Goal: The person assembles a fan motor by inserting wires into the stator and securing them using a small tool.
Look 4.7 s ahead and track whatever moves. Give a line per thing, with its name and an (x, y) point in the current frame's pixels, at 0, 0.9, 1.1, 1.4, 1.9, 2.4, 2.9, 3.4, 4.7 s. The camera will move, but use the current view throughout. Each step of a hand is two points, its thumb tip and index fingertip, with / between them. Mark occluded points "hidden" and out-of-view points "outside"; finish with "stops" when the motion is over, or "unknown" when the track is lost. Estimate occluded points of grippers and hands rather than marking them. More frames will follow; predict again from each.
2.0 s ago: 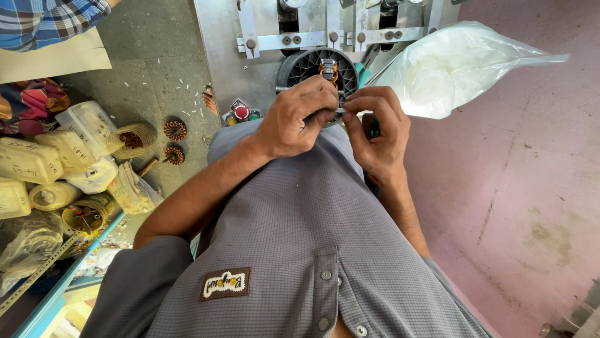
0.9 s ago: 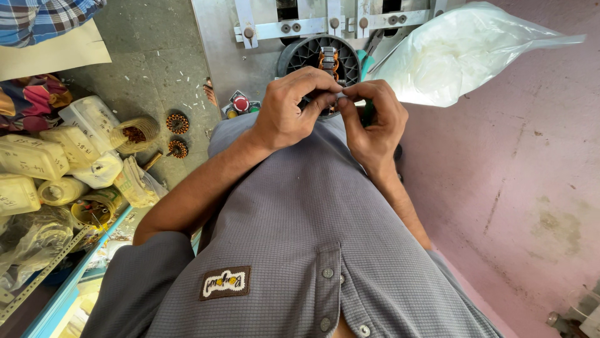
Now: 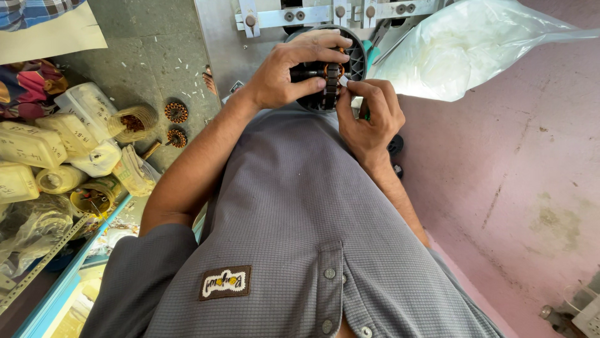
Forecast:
green-handled screwdriver: (366, 110) (382, 76) (381, 74) (378, 71) (374, 66) (395, 73) (376, 104) (368, 114) (380, 79)
left hand: (323, 85)/(343, 62) (329, 80)/(343, 64) (328, 89)/(342, 67) (325, 93)/(340, 66) (324, 92)/(341, 55) (335, 113)/(343, 61) (328, 88)/(345, 50) (321, 86)/(344, 61) (329, 83)/(343, 68)
right hand: (345, 86)/(351, 84) (347, 85)/(351, 75) (347, 83)/(351, 75) (343, 83)/(348, 75) (352, 79)/(365, 46) (401, 71)/(423, 63) (359, 98)/(399, 99) (351, 105)/(382, 111) (365, 76)/(394, 67)

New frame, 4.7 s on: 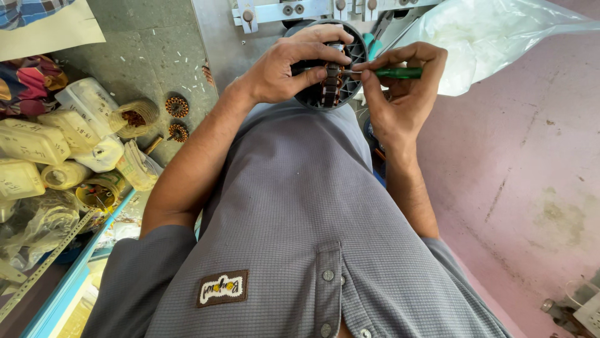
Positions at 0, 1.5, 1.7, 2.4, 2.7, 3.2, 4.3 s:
copper-wound fan stator: (333, 74) (340, 75) (342, 73) (343, 58) stops
green-handled screwdriver: (384, 72) hidden hidden hidden (391, 105) (376, 108) (373, 105)
small white insulation strip: hidden (444, 53) (447, 53) (357, 90) (353, 90) (347, 98) (351, 80)
left hand: (330, 77)/(346, 61) (332, 71)/(349, 61) (332, 71)/(348, 61) (368, 99)/(366, 86) (347, 92)/(353, 79) (341, 99)/(342, 94) (337, 84)/(344, 65)
right hand: (369, 69)/(400, 60) (442, 50)/(441, 47) (444, 53)/(444, 51) (368, 93)/(372, 87) (353, 93)/(365, 84) (353, 96)/(356, 95) (353, 85)/(360, 78)

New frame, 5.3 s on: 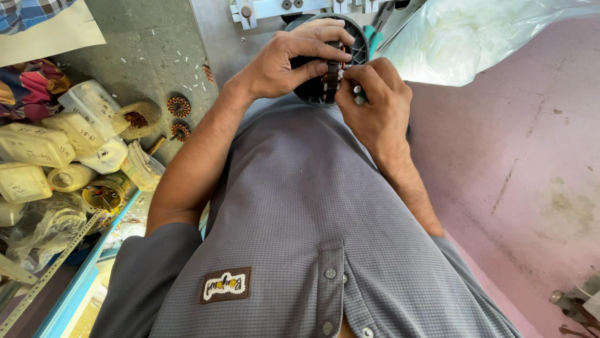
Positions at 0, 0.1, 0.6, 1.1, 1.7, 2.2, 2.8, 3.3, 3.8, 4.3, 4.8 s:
green-handled screwdriver: (358, 91) (360, 86) (379, 65) (376, 57) (396, 54) (393, 70) (361, 100) (362, 95) (387, 70) (379, 46) (441, 73)
left hand: (330, 71)/(346, 59) (330, 72)/(346, 58) (327, 83)/(343, 57) (325, 93)/(345, 45) (317, 67)/(337, 45) (340, 103)/(351, 34) (324, 76)/(345, 42) (328, 84)/(344, 58) (329, 73)/(344, 55) stops
right hand: (344, 77)/(347, 73) (346, 76)/(349, 72) (345, 78)/(348, 64) (340, 72)/(348, 63) (387, 52)/(402, 24) (378, 70)/(420, 58) (350, 93)/(376, 105) (349, 85)/(370, 102) (372, 68)/(404, 66) (363, 52)/(389, 41) (428, 54)/(452, 56)

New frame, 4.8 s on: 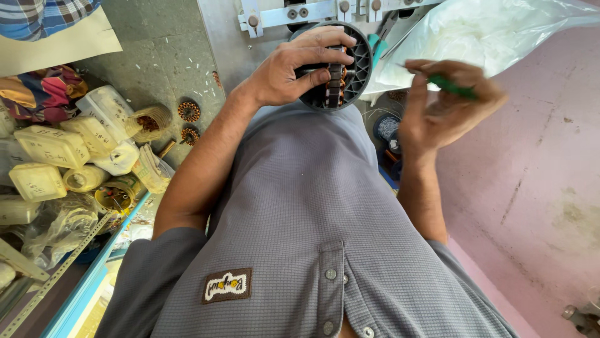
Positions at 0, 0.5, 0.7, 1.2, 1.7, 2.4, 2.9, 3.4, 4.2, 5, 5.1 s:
copper-wound fan stator: (336, 75) (336, 75) (336, 77) (336, 77) (337, 77) (337, 54) (337, 54) (337, 54) (337, 54) (336, 72) (335, 75)
green-handled screwdriver: (441, 82) hidden hidden hidden (466, 71) (450, 87) (391, 108) (388, 107) (384, 106) (375, 111) (372, 111)
small white insulation strip: hidden hidden hidden hidden hidden (429, 61) (350, 87) (351, 92) (346, 85) stops
left hand: (333, 78)/(348, 60) (332, 75)/(349, 60) (332, 76)/(349, 62) (332, 77)/(349, 62) (333, 76)/(350, 61) (356, 87)/(363, 65) (346, 89)/(348, 70) (344, 97)/(343, 91) (343, 90)/(344, 80) (326, 88)/(348, 49) (325, 88)/(349, 58)
right hand: (427, 63)/(451, 65) (446, 49)/(447, 44) (444, 54)/(443, 49) (448, 52)/(447, 48) (460, 60)/(462, 56) (428, 64)/(429, 60) (354, 94)/(361, 84) (353, 94)/(359, 89) (352, 88)/(359, 82) stops

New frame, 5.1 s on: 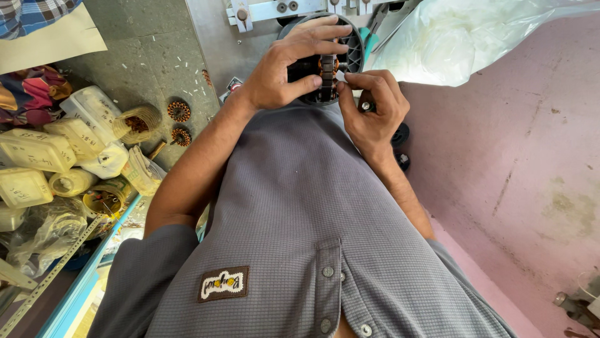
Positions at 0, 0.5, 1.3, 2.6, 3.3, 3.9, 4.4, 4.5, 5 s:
copper-wound fan stator: (328, 68) (329, 72) (327, 76) (326, 77) (328, 78) (325, 78) (324, 77) (323, 77) (319, 77)
green-handled screwdriver: (366, 104) (355, 101) (370, 72) (376, 71) (376, 69) (365, 69) (386, 57) (370, 59) (353, 68)
left hand: (318, 81)/(341, 50) (324, 82)/(338, 60) (325, 76)/(336, 60) (320, 95)/(335, 63) (322, 93)/(337, 63) (319, 83)/(334, 63) stops
right hand: (343, 80)/(350, 79) (342, 80)/(344, 78) (340, 79)/(345, 69) (345, 85)/(347, 76) (338, 80)/(348, 72) (343, 79)/(354, 61) (376, 55)/(413, 30) (352, 62)/(396, 31) (341, 72)/(369, 38)

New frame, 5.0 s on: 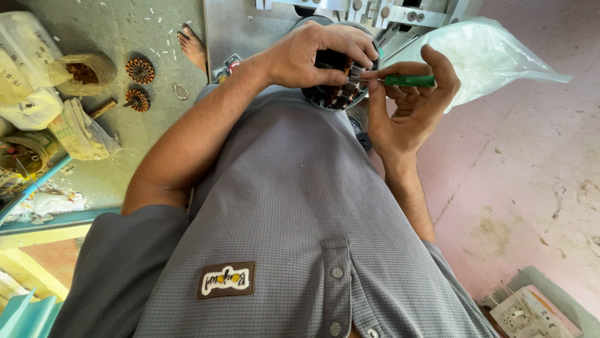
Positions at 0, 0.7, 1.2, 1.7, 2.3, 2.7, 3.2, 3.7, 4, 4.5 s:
copper-wound fan stator: (351, 79) (364, 86) (370, 86) (369, 84) (367, 86) (369, 83) (368, 77) (367, 75) (363, 72) (376, 72)
green-handled screwdriver: (394, 80) (418, 114) (408, 122) (406, 121) (397, 120) (430, 117) (446, 95) (402, 55) (434, 47) (434, 47)
left hand: (346, 88)/(368, 65) (372, 83)/(389, 74) (375, 81)/(393, 73) (375, 79)/(394, 71) (375, 79)/(394, 71) (377, 77)/(397, 69) (365, 73)/(386, 59) (344, 66)/(367, 37) (346, 77)/(368, 30) (350, 69)/(359, 37)
right hand: (376, 80)/(423, 55) (397, 102)/(456, 108) (389, 109)/(432, 124) (389, 107)/(421, 126) (381, 104)/(404, 127) (404, 103)/(443, 118) (418, 92)/(469, 93) (391, 70)/(408, 48) (397, 60)/(405, 53) (350, 101)/(396, 63)

